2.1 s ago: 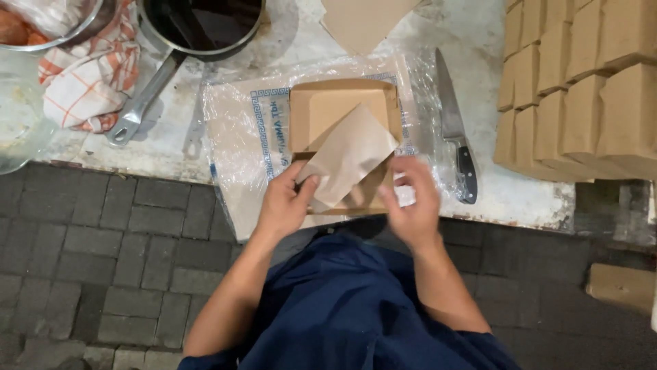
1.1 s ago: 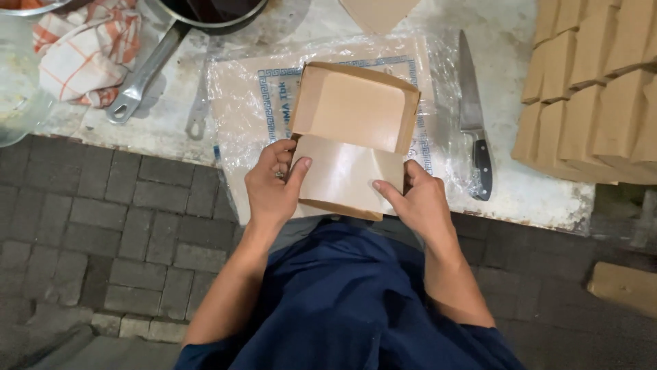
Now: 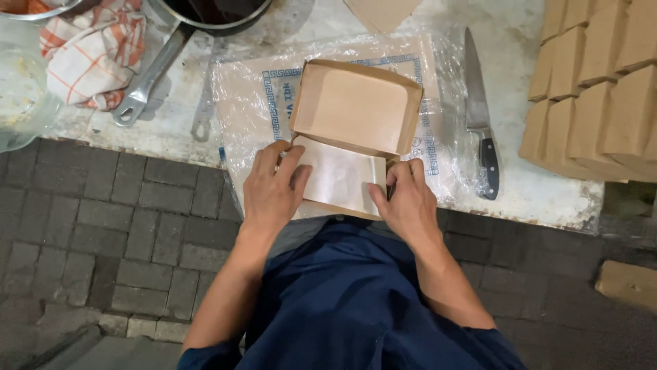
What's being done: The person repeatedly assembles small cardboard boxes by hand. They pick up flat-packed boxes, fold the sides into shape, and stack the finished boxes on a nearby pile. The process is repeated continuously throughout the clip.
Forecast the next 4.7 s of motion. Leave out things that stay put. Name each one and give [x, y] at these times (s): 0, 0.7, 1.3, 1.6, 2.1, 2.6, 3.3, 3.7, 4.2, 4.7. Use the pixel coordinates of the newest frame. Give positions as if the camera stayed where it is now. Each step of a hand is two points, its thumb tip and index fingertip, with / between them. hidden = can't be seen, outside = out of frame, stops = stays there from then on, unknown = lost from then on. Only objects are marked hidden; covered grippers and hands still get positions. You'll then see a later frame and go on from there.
brown cardboard clamshell box: [349, 144] [352, 147] [349, 146] [349, 146] [358, 134] [373, 125] [384, 151] [387, 139] [457, 185] [562, 221]
glossy paper liner sheet: [339, 176] [346, 179] [345, 177] [346, 177] [352, 166] [381, 159] hidden hidden hidden hidden
left hand: [307, 163]/[302, 148] [300, 186]/[303, 153] [294, 188]/[301, 157] [296, 191]/[299, 156] [322, 155]/[292, 100] [318, 116]/[300, 81] [350, 204]/[341, 163] [370, 213]/[354, 164] [408, 210]/[437, 199] [422, 219]/[455, 192]
right hand: [372, 188]/[391, 185] [381, 206]/[385, 172] [390, 198]/[391, 161] [382, 202]/[393, 175] [380, 220]/[406, 153] [423, 180]/[441, 147] [365, 214]/[378, 188] [370, 204]/[380, 168] [453, 215]/[474, 188] [562, 255]/[574, 263]

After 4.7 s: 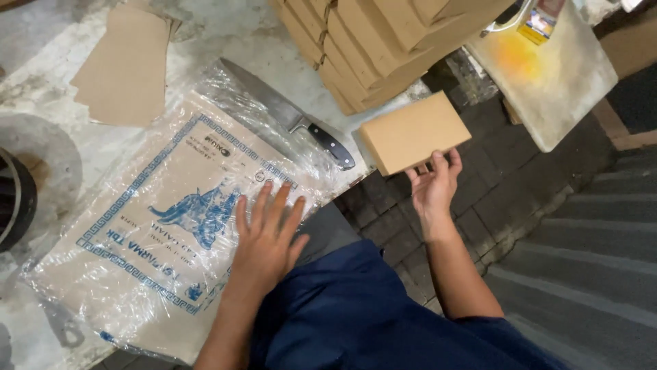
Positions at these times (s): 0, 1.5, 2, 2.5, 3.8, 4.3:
brown cardboard clamshell box: [414, 134] [403, 120] stops
brown cardboard clamshell box: hidden hidden hidden hidden [272, 243] [168, 237]
left hand: [307, 235]/[305, 199] [117, 152]/[94, 137] unknown
right hand: [437, 155]/[453, 151] [331, 235]/[325, 209] unknown

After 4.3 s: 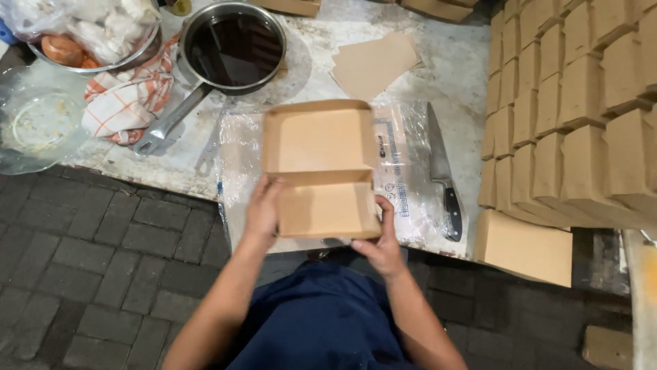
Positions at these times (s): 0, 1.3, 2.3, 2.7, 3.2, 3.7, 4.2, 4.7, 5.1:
brown cardboard clamshell box: [320, 172] [291, 168] [306, 164] [308, 163] [339, 153] [342, 155] [339, 149] [339, 155] [339, 157]
glossy paper liner sheet: hidden [375, 58] [377, 60] [384, 55] [368, 166] [342, 180] [334, 169] [342, 185] [340, 187]
left hand: [288, 175]/[270, 174] [263, 188]/[266, 184] [275, 185]/[274, 189] [277, 182]/[276, 187] [308, 181]/[304, 166] [313, 191]/[306, 200] [300, 189]/[299, 181] [305, 196]/[294, 167] [308, 197]/[317, 178]
right hand: [356, 241]/[382, 199] [356, 96]/[361, 89] [355, 96]/[359, 88] [391, 69]/[390, 66] [342, 188]/[343, 185] [339, 199]/[337, 193] [378, 183]/[397, 162] [376, 191]/[387, 191] [373, 192]/[382, 190]

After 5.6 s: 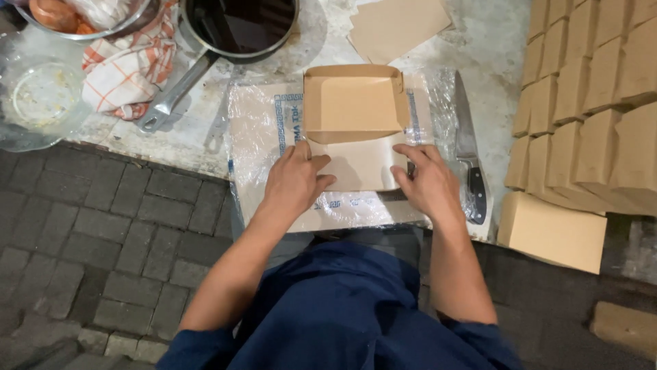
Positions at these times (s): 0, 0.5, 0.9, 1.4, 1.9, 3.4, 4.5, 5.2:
brown cardboard clamshell box: [354, 132] [353, 134] [355, 134] [349, 133] [347, 136] [369, 167] [357, 152] [396, 156]
glossy paper liner sheet: [357, 164] [354, 168] [352, 166] [351, 166] [350, 169] [368, 184] hidden hidden
left hand: [330, 178]/[326, 161] [311, 183]/[306, 155] [310, 186]/[308, 160] [307, 184]/[306, 157] [310, 192]/[305, 162] [318, 197]/[329, 164] [333, 205]/[327, 174] [366, 205]/[392, 199]
right hand: [393, 171]/[395, 152] [391, 185]/[387, 152] [386, 183]/[385, 149] [386, 181]/[389, 143] [385, 183]/[390, 151] [391, 181]/[413, 147] [351, 198]/[358, 186] [388, 201]/[413, 174]

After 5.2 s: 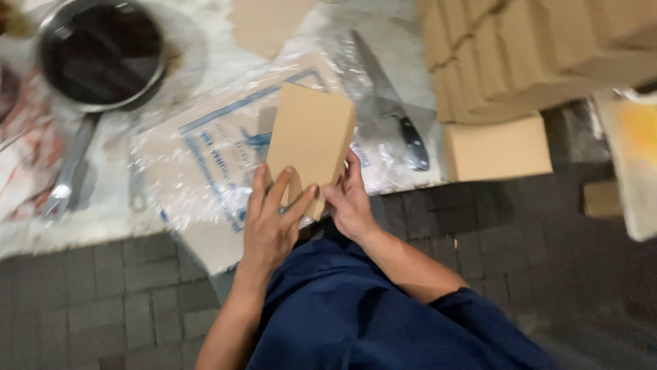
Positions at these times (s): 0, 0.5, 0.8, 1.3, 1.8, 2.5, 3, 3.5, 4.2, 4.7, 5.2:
brown cardboard clamshell box: [311, 144] [530, 174] [530, 159] [494, 153] stops
glossy paper liner sheet: hidden hidden hidden hidden [266, 10] [266, 10] [266, 8] [308, 97] [250, 134] [235, 162] [225, 161]
left hand: [301, 203]/[319, 188] [326, 217]/[330, 190] [319, 223]/[320, 200] [301, 219]/[301, 198] [251, 201]/[236, 182] [246, 199]/[233, 182] [244, 200]/[232, 183] [263, 174]/[226, 129] [217, 166]/[218, 151] [245, 186]/[238, 164] [247, 186]/[232, 164]
right hand: [327, 188]/[344, 151] [537, 200]/[556, 198] [562, 190]/[555, 187] [410, 222]/[407, 220] [271, 132]/[250, 79] [272, 56]/[274, 50] [275, 33]/[276, 34] [349, 60]/[335, 65] [310, 128]/[311, 113] outside unknown

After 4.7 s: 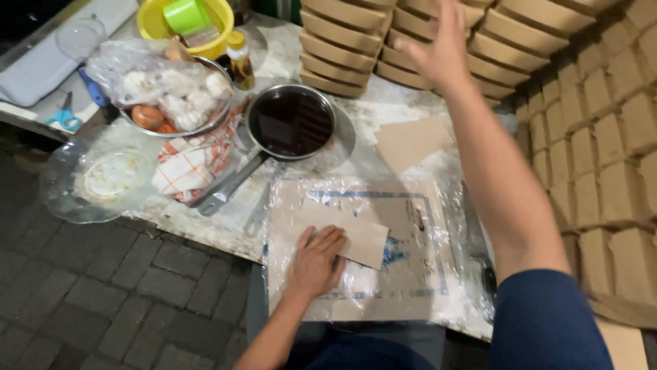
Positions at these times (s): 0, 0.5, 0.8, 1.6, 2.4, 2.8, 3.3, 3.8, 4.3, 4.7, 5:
glossy paper liner sheet: [347, 235] [344, 231] [344, 234] hidden hidden hidden [311, 241] [369, 195] [397, 257] [386, 260] [382, 262]
brown cardboard clamshell box: hidden hidden [398, 123] [399, 236] [386, 212] [392, 207] [395, 207] [385, 217] [382, 223] [377, 229] [379, 231]
left hand: [344, 257]/[346, 237] [352, 260]/[344, 236] [349, 260]/[344, 239] [363, 259]/[378, 233] [353, 167]/[357, 169] [336, 210]/[333, 199] [291, 239]/[297, 229] [351, 231]/[351, 223] [364, 242]/[359, 247] [359, 250]/[367, 237] [352, 251]/[361, 250]

